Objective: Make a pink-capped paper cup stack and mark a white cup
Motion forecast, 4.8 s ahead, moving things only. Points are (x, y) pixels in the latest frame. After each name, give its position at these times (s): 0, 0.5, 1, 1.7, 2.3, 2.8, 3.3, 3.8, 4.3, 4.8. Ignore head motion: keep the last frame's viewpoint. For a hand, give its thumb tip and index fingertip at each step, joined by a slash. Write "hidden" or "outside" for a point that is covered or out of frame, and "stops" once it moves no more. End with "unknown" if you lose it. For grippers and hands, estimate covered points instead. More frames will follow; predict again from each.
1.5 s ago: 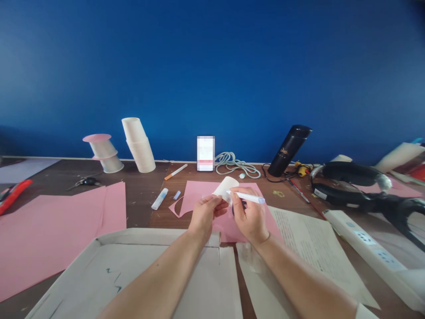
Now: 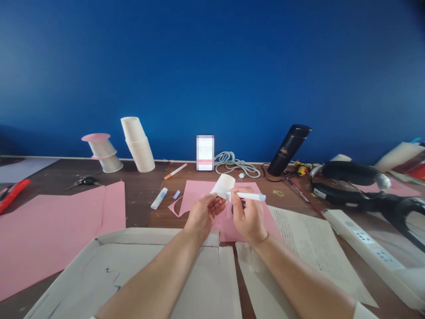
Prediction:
white marker with lavender end: (248, 196) (250, 195) (244, 199) (246, 200) (240, 199) (254, 198) (247, 198) (247, 198) (243, 198) (243, 198)

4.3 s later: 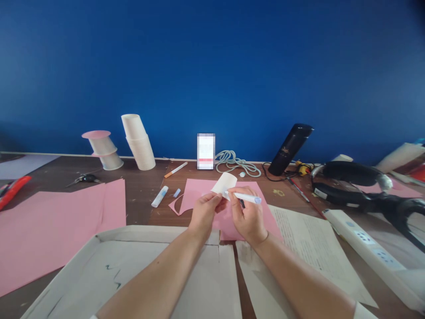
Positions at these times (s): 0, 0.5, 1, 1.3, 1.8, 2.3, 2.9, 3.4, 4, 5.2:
white marker with lavender end: (244, 197) (244, 197) (255, 197) (247, 196) (248, 197) (244, 196) (253, 196) (247, 195) (249, 195) (252, 195)

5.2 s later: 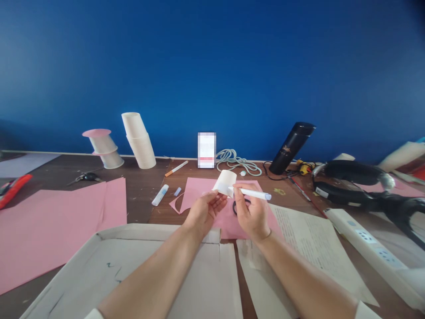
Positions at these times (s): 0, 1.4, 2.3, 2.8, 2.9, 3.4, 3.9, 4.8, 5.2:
white paper cup: (225, 183) (225, 181) (219, 176) (212, 175) (210, 175) (210, 175) (210, 176) stops
white marker with lavender end: (253, 193) (255, 195) (245, 195) (239, 198) (237, 196) (251, 175) (234, 195) (233, 193) (240, 192)
left hand: (218, 192)/(219, 191) (217, 191)/(219, 190) (214, 188)/(215, 186) (208, 187)/(208, 185) (207, 187)/(207, 185) (207, 187)/(207, 185) (207, 188)/(209, 185) stops
right hand: (237, 191)/(233, 188) (239, 191)/(235, 187) (237, 191)/(234, 181) (230, 194)/(227, 183) (230, 192)/(227, 182) (238, 172)/(236, 167) (224, 192)/(221, 183) (225, 192)/(221, 186) (231, 190)/(227, 183)

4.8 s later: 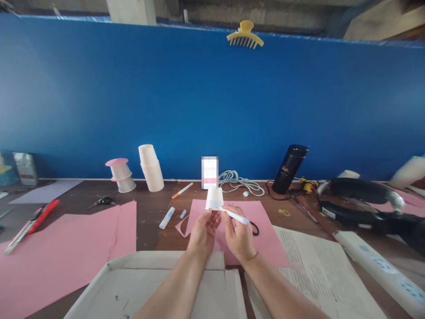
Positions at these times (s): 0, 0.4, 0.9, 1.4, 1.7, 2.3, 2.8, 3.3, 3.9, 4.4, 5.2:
left hand: (212, 211)/(213, 210) (212, 211)/(213, 209) (214, 212)/(215, 210) (213, 212)/(214, 210) (213, 212)/(215, 210) (213, 212)/(214, 211) (213, 212)/(215, 211) (215, 211)/(217, 211) (218, 211)/(220, 210) stops

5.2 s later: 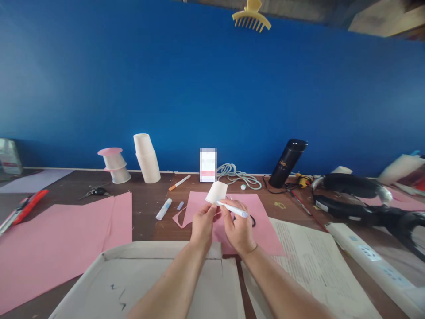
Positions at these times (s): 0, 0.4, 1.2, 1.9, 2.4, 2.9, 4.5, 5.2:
white paper cup: (216, 193) (217, 193) (222, 191) (225, 190) (220, 193) (215, 195) (222, 201) (222, 200)
white marker with lavender end: (233, 209) (241, 211) (244, 205) (247, 206) (243, 208) (237, 210) (249, 207) (249, 206)
left hand: (219, 203)/(221, 203) (215, 203)/(217, 202) (215, 203)/(218, 202) (218, 203)/(221, 202) (212, 198)/(218, 195) (202, 194)/(218, 195) (215, 202)/(222, 197) (216, 203)/(222, 199)
right hand: (225, 207)/(221, 202) (231, 206)/(228, 198) (233, 198)/(234, 197) (234, 199)/(237, 196) (229, 203)/(231, 201) (224, 206)/(225, 203) (237, 200)/(235, 190) (238, 200)/(236, 192)

